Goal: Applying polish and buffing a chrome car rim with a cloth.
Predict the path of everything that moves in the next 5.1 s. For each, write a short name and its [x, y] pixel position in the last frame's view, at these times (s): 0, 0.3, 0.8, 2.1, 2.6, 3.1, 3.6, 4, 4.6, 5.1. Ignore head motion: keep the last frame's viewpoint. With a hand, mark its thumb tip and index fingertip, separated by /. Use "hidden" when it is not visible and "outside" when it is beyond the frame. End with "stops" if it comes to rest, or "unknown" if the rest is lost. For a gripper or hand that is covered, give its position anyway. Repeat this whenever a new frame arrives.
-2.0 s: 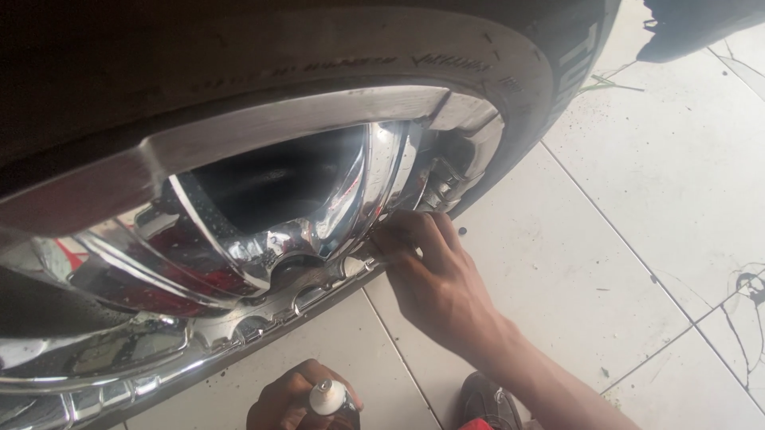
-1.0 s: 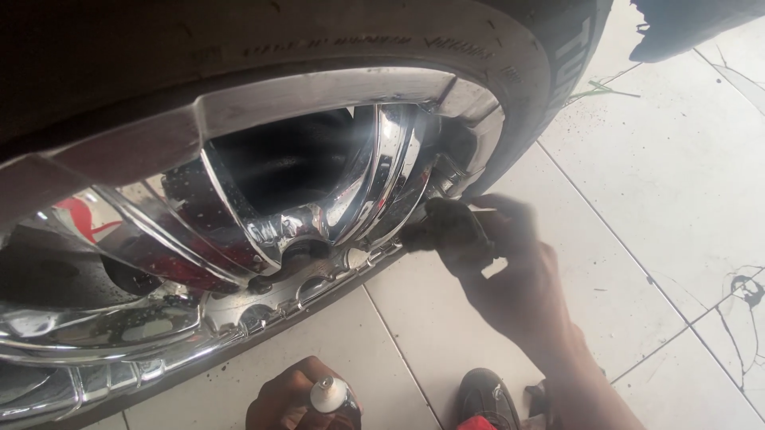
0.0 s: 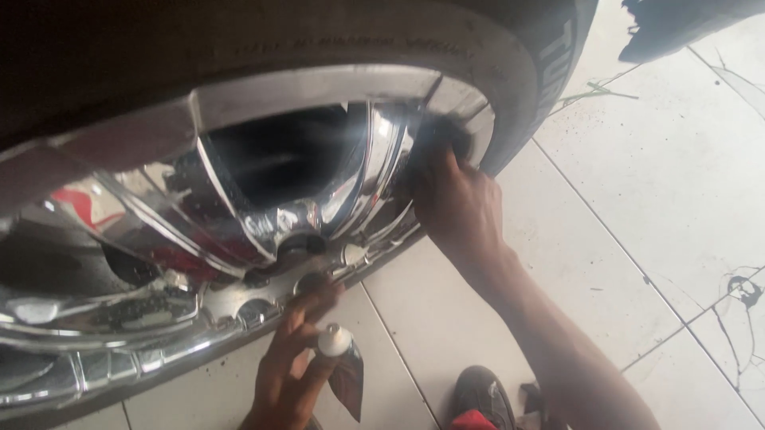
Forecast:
green polish tube with white nozzle: [339, 362] [360, 341] [353, 239] [373, 220] [371, 214] [376, 209] [371, 213] stops
dirty olive-beige buffing cloth: [433, 149] [412, 191] [442, 159] [440, 161] [389, 239] [422, 162] [390, 230] [421, 198] [383, 243] [374, 248]
left hand: [336, 348]/[344, 336] [350, 329]/[334, 328] [348, 249]/[317, 250] [371, 233]/[332, 221] [369, 227]/[332, 215] [372, 231]/[334, 213] [365, 233]/[334, 213] [367, 233]/[333, 219] stops
right hand: [410, 192]/[421, 173] [396, 214]/[403, 187] [412, 196]/[426, 181] [404, 203]/[417, 180] [393, 217]/[405, 183] [404, 191]/[415, 164] [393, 223]/[405, 188] [413, 213]/[417, 181] [387, 239]/[388, 196] [372, 246]/[374, 208]

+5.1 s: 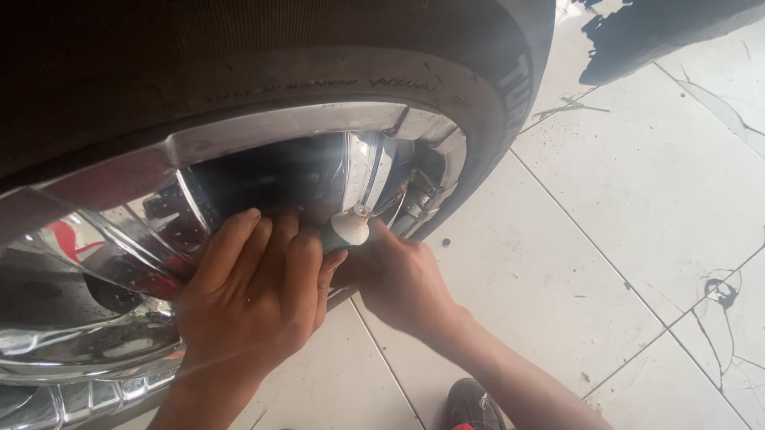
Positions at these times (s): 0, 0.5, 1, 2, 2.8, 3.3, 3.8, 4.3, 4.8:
dirty olive-beige buffing cloth: [354, 265] [364, 248] [372, 257] [368, 244] [368, 232] [371, 231] stops
right hand: [352, 263]/[352, 225] [354, 252]/[355, 217] [385, 262]/[380, 238] [365, 247]/[361, 203] [371, 244]/[359, 217] [370, 245]/[361, 224] [367, 243]/[358, 224] [361, 246]/[355, 224] [368, 243]/[356, 219]

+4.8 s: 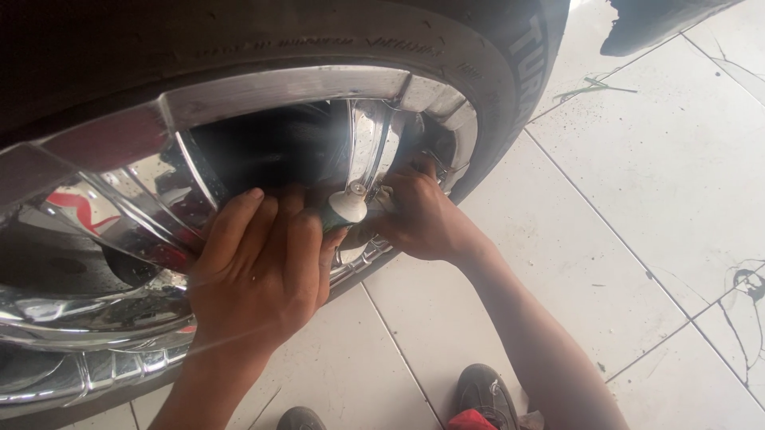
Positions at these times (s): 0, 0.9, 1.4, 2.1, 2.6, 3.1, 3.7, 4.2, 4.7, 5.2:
dirty olive-beige buffing cloth: [377, 208] [380, 206] [372, 223] [441, 189] [378, 232] [394, 220] [394, 219] [384, 228] [394, 206] [409, 188]
right hand: [374, 225]/[363, 202] [379, 222]/[371, 196] [365, 236]/[357, 205] [428, 187]/[455, 174] [372, 251]/[370, 214] [390, 236]/[391, 194] [388, 236]/[403, 183] [350, 269]/[392, 188] [357, 245]/[402, 176] [349, 252]/[403, 180]

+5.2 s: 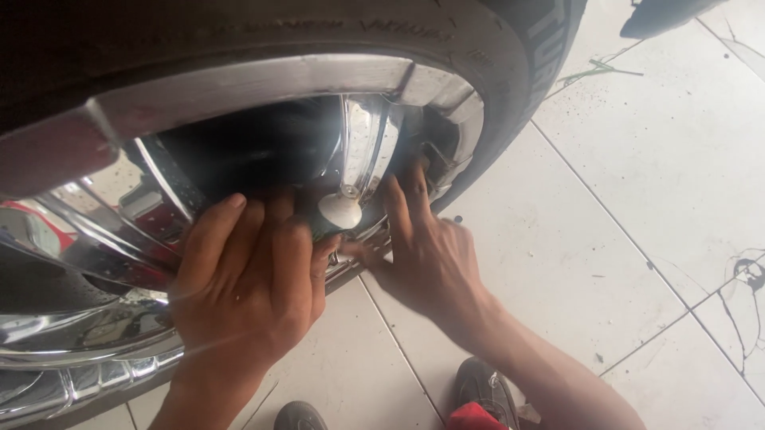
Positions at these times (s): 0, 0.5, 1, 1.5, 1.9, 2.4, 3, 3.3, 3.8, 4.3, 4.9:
dirty olive-beige buffing cloth: [405, 185] [401, 225] [375, 236] [385, 232] [385, 235] [385, 232] [396, 226] [382, 240] [389, 241] [388, 236] [374, 251]
right hand: [342, 255]/[399, 177] [337, 289]/[383, 202] [339, 289]/[373, 190] [368, 240]/[406, 164] [373, 233]/[416, 158] [357, 270]/[399, 183] [393, 232]/[428, 162] [359, 273]/[389, 189] [383, 245]/[407, 173] [378, 237]/[406, 172] [364, 282]/[397, 212]

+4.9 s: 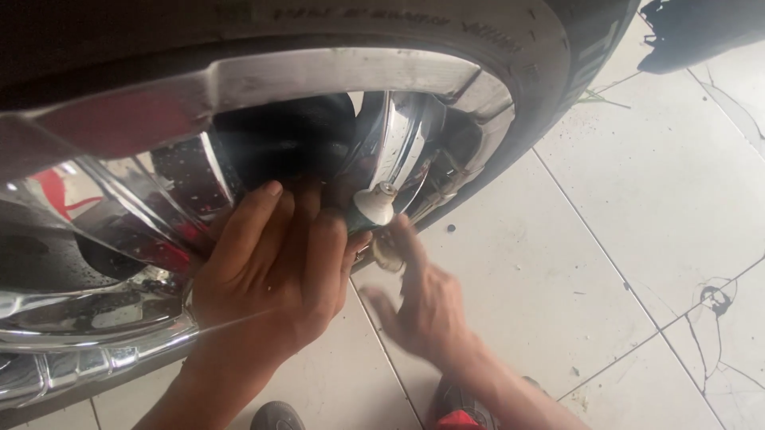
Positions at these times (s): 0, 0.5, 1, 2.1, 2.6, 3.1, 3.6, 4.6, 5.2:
dirty olive-beige buffing cloth: [387, 247] [384, 244] [401, 231] [386, 249] [400, 240] [389, 250] [399, 232] [392, 247] [397, 238]
left hand: [367, 228]/[321, 215] [359, 230]/[317, 226] stops
right hand: [372, 278]/[415, 210] [371, 262]/[416, 194] [404, 220]/[444, 162] [378, 264]/[413, 193] [398, 224]/[436, 166] [372, 242]/[423, 172] [381, 242]/[433, 172] [371, 258]/[412, 184] [392, 236]/[434, 170]

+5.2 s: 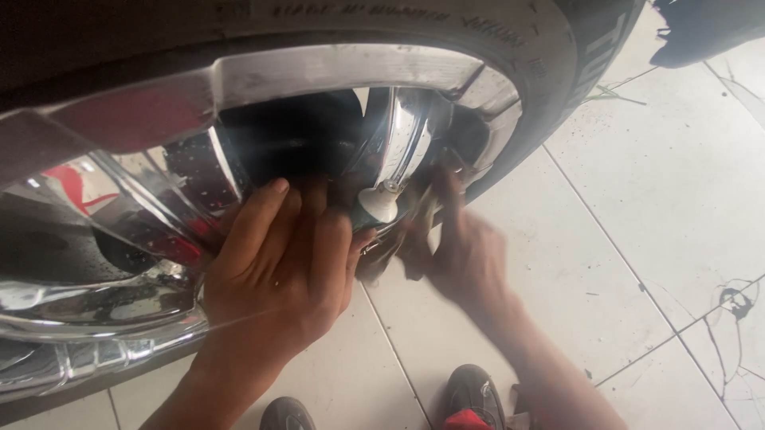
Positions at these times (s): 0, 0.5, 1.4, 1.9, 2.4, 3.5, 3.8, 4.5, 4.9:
dirty olive-beige buffing cloth: [404, 235] [420, 219] [412, 234] [412, 224] [414, 203] [419, 192] [414, 199] [414, 204] [416, 196]
right hand: [399, 234]/[442, 168] [405, 220]/[453, 153] [427, 212]/[425, 184] [419, 226]/[441, 157] [408, 238]/[422, 170] [413, 243]/[419, 187] [409, 244]/[421, 180] [410, 247]/[419, 187] [411, 253]/[419, 189]

